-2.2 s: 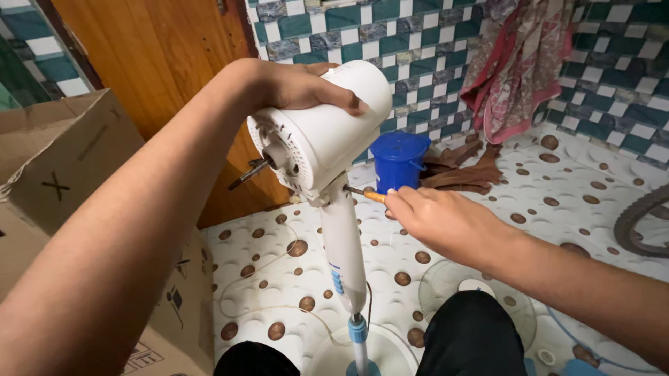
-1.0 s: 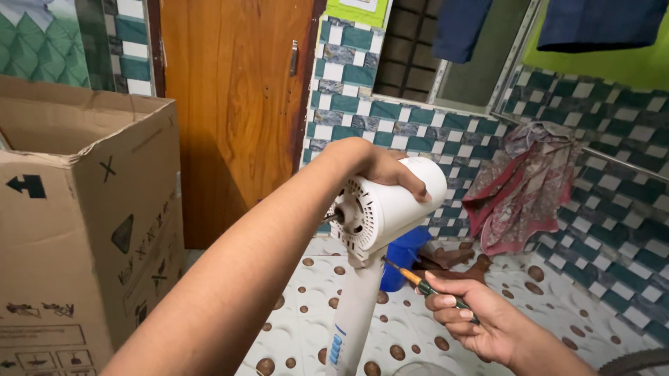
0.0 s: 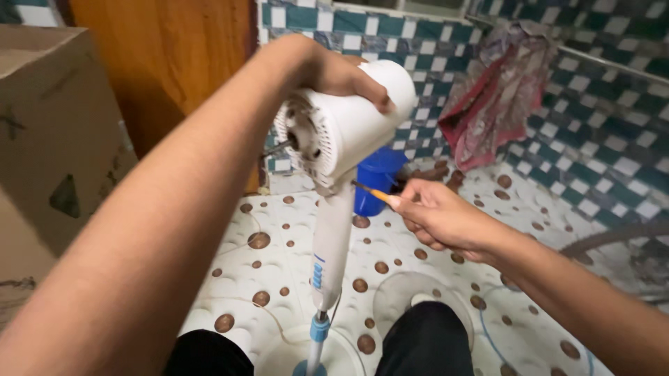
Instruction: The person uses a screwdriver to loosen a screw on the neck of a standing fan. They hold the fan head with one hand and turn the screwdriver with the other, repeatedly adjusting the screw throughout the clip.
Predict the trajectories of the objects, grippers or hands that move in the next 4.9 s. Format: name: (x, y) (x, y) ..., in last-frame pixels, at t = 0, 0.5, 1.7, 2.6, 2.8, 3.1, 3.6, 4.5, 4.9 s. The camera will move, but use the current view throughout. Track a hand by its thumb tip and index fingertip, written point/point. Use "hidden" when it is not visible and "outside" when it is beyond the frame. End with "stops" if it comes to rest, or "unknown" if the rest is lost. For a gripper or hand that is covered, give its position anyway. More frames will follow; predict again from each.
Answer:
orange and green screwdriver: (389, 198) (386, 206) (397, 211) (384, 204) (385, 204) (390, 205) stops
small dark metal screw: (353, 183) (355, 189) (359, 191) (361, 188) stops
left hand: (385, 112)/(376, 100) (385, 119)/(377, 102) (396, 122)/(376, 91) (391, 120)/(370, 78) (385, 120)/(363, 76) (386, 117)/(361, 78) (387, 123)/(366, 79) (386, 123)/(363, 77) (382, 121)/(361, 76)
right hand: (393, 202)/(405, 210) (385, 218)/(399, 206) (385, 204)/(386, 219) (386, 206)/(410, 235) (387, 204)/(411, 232) (387, 213)/(411, 225) (392, 216)/(417, 218) (398, 201)/(401, 205) (396, 203)/(416, 213)

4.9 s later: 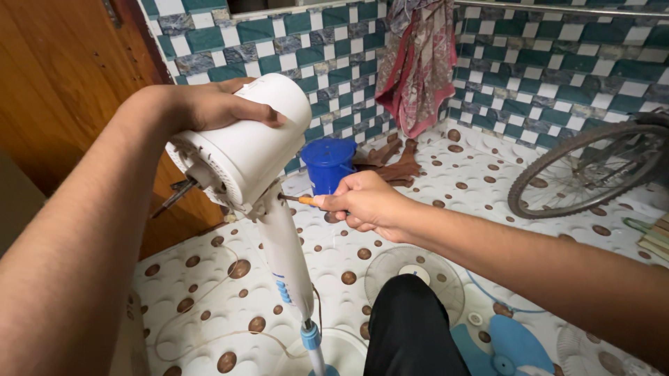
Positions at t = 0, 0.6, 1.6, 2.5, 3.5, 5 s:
left hand: (273, 126)/(248, 83) (276, 120)/(260, 78) (220, 105)/(175, 44) (296, 223)/(278, 221) (298, 225)/(284, 221) (297, 225)/(284, 220)
right hand: (318, 201)/(340, 204) (315, 206)/(332, 205) (313, 209)/(330, 208) (315, 209)/(334, 206) (311, 204)/(330, 202) (311, 216)/(326, 201)

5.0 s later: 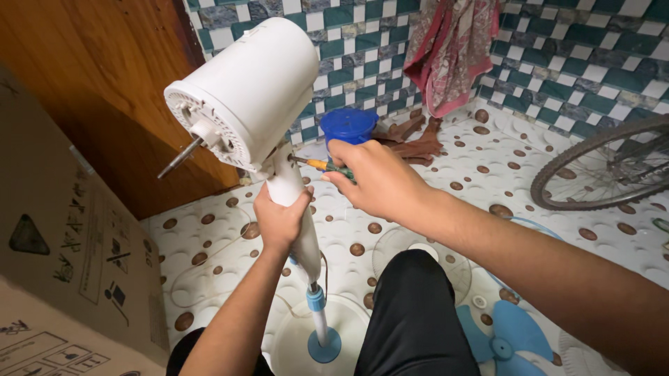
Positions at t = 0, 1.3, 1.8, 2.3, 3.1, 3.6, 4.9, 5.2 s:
orange and green screwdriver: (325, 166) (315, 156) (332, 161) (322, 154) (316, 156) (320, 159) (315, 158) (320, 155)
small dark metal screw: (292, 158) (280, 147) (286, 148) (285, 148) (282, 149) (281, 150) (283, 147) (288, 146)
left hand: (310, 189)/(298, 182) (302, 179)/(288, 171) stops
right hand: (325, 178)/(341, 165) (337, 174)/(334, 173) (338, 150)/(337, 158) (330, 149)/(342, 161) (321, 161)/(331, 167) (318, 164)/(333, 164) (344, 172)/(317, 156) (331, 164)/(340, 158)

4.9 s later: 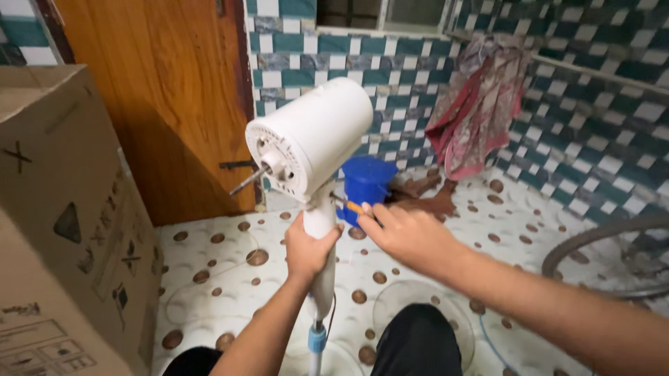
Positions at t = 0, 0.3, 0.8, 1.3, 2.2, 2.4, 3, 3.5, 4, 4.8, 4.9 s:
orange and green screwdriver: (359, 210) (360, 207) (369, 214) (361, 210) (363, 209) (364, 209) (363, 210) (361, 210) (370, 212) stops
left hand: (341, 227)/(327, 216) (338, 224)/(326, 212) (336, 230)/(324, 218) (336, 230)/(324, 219) (338, 229)/(325, 213) (337, 228)/(324, 213) (339, 227)/(325, 213) (339, 227)/(326, 213) (339, 225)/(328, 211) (333, 197)/(330, 179) (334, 196)/(333, 176)
right hand: (382, 228)/(362, 209) (369, 217)/(377, 213) (375, 201)/(373, 226) (368, 206)/(380, 230) (363, 216)/(385, 232) (359, 216)/(382, 225) (359, 224)/(385, 218) (357, 225)/(379, 215) (369, 208)/(371, 219) (367, 211)/(370, 223) (367, 212)/(363, 225)

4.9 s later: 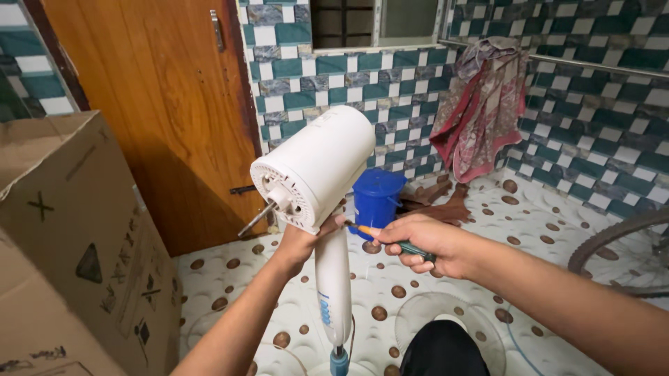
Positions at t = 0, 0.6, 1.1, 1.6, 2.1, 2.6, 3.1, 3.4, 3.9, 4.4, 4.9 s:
orange and green screwdriver: (385, 236) (388, 238) (378, 237) (369, 238) (369, 235) (372, 233) (369, 234) (366, 232) (366, 235) (374, 232) (367, 234)
left hand: (345, 221)/(342, 200) (346, 223)/(341, 213) (337, 224)/(329, 205) (349, 173)/(342, 84) (337, 205)/(347, 103) (335, 198)/(346, 98) (334, 198)/(346, 100) stops
right hand: (379, 235)/(377, 248) (378, 234)/(387, 255) (376, 237)/(389, 258) (370, 240)/(386, 262) (370, 238)/(392, 264) (369, 243)/(387, 251) (369, 248)/(394, 242) (378, 247)/(392, 239) (372, 252)/(389, 244) (377, 223)/(366, 248) (369, 236)/(374, 256)

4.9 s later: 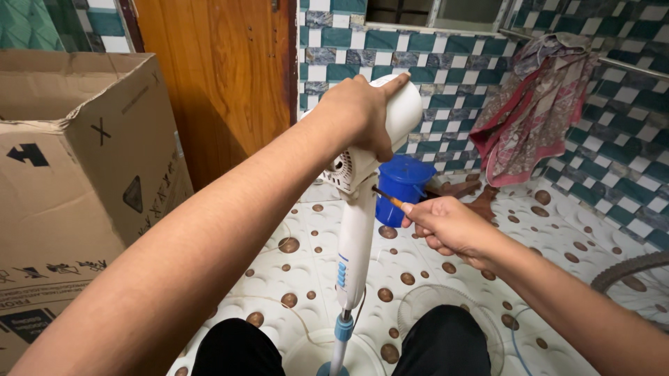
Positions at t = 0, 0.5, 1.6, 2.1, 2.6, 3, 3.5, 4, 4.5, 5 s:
right hand: (406, 207)/(407, 228) (403, 214)/(409, 215) (415, 220)/(419, 208) (416, 199)/(407, 219) (406, 213)/(408, 232) (401, 208)/(402, 223) (405, 210)/(416, 207) (407, 217)/(424, 212) (405, 220)/(412, 211) (428, 203)/(423, 223)

